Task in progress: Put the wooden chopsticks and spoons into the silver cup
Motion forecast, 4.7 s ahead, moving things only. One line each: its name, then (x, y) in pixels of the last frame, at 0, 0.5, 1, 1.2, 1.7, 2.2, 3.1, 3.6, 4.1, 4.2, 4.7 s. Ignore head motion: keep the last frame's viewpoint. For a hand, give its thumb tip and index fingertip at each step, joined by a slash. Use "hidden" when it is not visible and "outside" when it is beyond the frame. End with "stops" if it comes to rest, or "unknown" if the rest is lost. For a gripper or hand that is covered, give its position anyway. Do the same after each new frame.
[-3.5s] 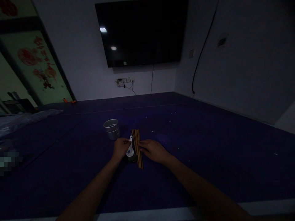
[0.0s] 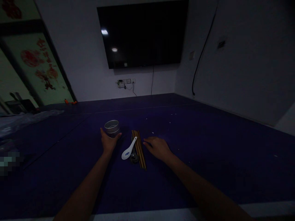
white ceramic spoon: (129, 150) (129, 150) (129, 150) (129, 150) (129, 150) (129, 150) (129, 150) (131, 147) (126, 143) stops
silver cup: (112, 128) (113, 127) (144, 136) (147, 133) (156, 132) stops
left hand: (121, 134)/(101, 127) (121, 132)/(108, 126) (143, 147)/(136, 129) (143, 146)/(135, 128) (130, 139)/(130, 141) (131, 141)/(131, 143) (131, 141)/(131, 145) (135, 143)/(132, 147) (129, 140)/(127, 144) (130, 140)/(127, 144) unknown
right hand: (144, 143)/(143, 143) (145, 142)/(143, 138) (139, 147)/(146, 124) (142, 141)/(149, 125) (150, 134)/(158, 126) (150, 133)/(160, 123) (155, 129)/(169, 116) (142, 150)/(137, 151) (142, 153)/(138, 154) (142, 153)/(139, 154) (140, 153)/(137, 150)

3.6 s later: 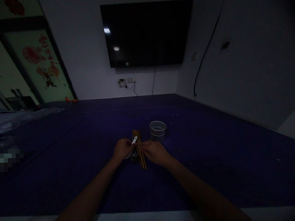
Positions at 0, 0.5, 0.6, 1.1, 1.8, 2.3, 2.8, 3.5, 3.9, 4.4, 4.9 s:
white ceramic spoon: (131, 147) (127, 143) (126, 143) (127, 142) (129, 142) (129, 141) (132, 137) stops
left hand: (136, 143)/(132, 147) (130, 140)/(127, 144) (130, 140)/(128, 143) unknown
right hand: (142, 150)/(138, 151) (142, 153)/(139, 155) (142, 153)/(139, 154) (141, 153)/(137, 151) (139, 155)/(136, 154) (143, 151)/(141, 152) (143, 150)/(142, 151) (141, 151)/(141, 151) (141, 153)/(142, 150) (146, 151)/(144, 150) (147, 149)/(146, 151)

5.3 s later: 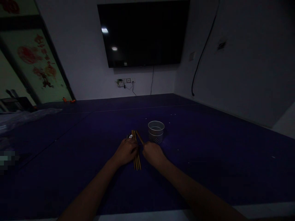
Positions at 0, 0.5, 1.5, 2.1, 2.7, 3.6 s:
pair of wooden chopsticks: (145, 146) (147, 146) (136, 136) (135, 136) (136, 136) (173, 111)
left hand: (136, 150)/(140, 150) (137, 150)/(140, 150) (138, 139)/(138, 140) (139, 139)/(138, 141) (139, 141)/(140, 140) (135, 136)/(135, 135)
right hand: (145, 149)/(145, 151) (148, 147)/(147, 150) (140, 143)/(139, 145) (139, 143)/(137, 143) (139, 143)/(138, 144) (164, 119)/(166, 115)

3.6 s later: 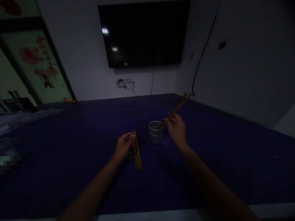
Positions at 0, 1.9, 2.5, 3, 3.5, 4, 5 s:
pair of wooden chopsticks: (174, 111) (167, 119) stops
left hand: (136, 136)/(136, 135) (136, 136)/(136, 136) (137, 136)/(136, 136) (136, 135)/(136, 136) (134, 134)/(134, 137) (131, 141)/(131, 141) (134, 146)/(131, 142)
right hand: (165, 119)/(167, 115) (161, 121)/(162, 121) (163, 118)/(164, 122) (163, 120)/(164, 123) (170, 118)/(170, 117) (139, 149)/(137, 149) (140, 153)/(137, 154)

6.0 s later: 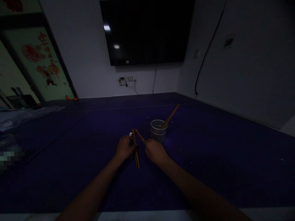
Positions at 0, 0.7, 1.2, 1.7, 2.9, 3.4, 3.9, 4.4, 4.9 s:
pair of wooden chopsticks: (146, 144) (147, 144) (143, 134) (137, 130) (140, 129) (152, 140) (191, 124) (174, 119) (172, 118)
left hand: (135, 144)/(133, 141) (135, 144)/(133, 141) (134, 139)/(133, 135) (138, 135)/(142, 134) (142, 139)/(145, 139) (139, 143)/(145, 138) (139, 140)/(141, 132) (139, 140)/(142, 137) (139, 140)/(141, 137)
right hand: (147, 147)/(145, 147) (150, 145)/(147, 147) (147, 139)/(142, 134) (140, 139)/(138, 130) (142, 142)/(139, 130) (143, 142)/(141, 135) (180, 122)/(175, 121) (169, 120)/(168, 123) (167, 121)/(167, 122)

